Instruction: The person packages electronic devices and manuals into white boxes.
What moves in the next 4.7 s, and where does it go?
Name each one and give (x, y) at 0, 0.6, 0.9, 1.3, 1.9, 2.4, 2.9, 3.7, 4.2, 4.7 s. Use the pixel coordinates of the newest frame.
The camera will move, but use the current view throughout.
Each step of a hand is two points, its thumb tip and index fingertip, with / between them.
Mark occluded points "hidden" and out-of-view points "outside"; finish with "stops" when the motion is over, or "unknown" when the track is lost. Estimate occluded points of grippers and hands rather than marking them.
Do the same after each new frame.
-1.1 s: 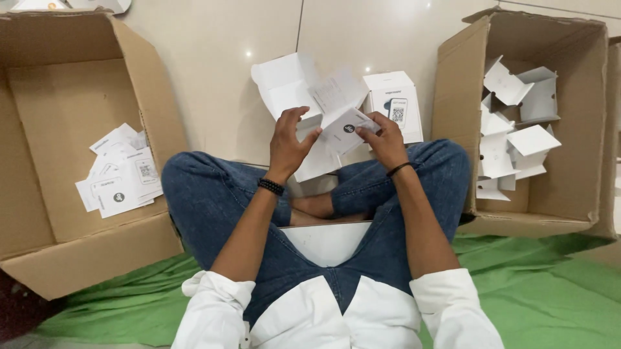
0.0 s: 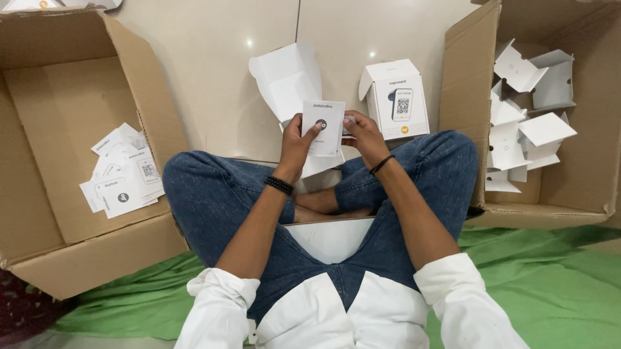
white product box with hinged lid: (294, 109) (294, 109) (294, 109) (294, 109) (294, 109) (294, 109) (294, 109) (303, 114) (322, 124) (324, 142)
bunch of white manual cards: (323, 128) (322, 113) (324, 127) (321, 126) (228, 120) (110, 178) (142, 195) stops
left hand: (320, 125)/(318, 119) (284, 114)/(293, 113) (320, 127)/(323, 121) (323, 128)/(316, 118) (235, 119)/(230, 109) (120, 181)/(97, 172) (283, 101)/(270, 79) (275, 111)/(271, 105) (294, 123)/(296, 108) (299, 131)/(297, 127)
right hand: (344, 119)/(335, 118) (360, 108)/(357, 108) (351, 120)/(346, 112) (339, 126)/(336, 122) (238, 113)/(245, 86) (197, 137)/(196, 131) (400, 100)/(402, 96) (341, 159)/(339, 131) (347, 143)/(349, 123) (354, 138)/(345, 121)

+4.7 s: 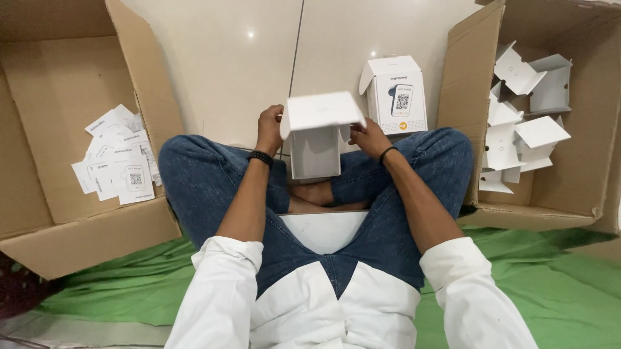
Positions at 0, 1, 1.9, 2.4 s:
white product box with hinged lid: (317, 134) (315, 154) outside hidden
left hand: (293, 121)/(291, 117) (297, 116)/(292, 128) (264, 125)/(242, 91) (267, 128)/(246, 96)
right hand: (348, 131)/(340, 113) (332, 131)/(337, 125) outside unknown

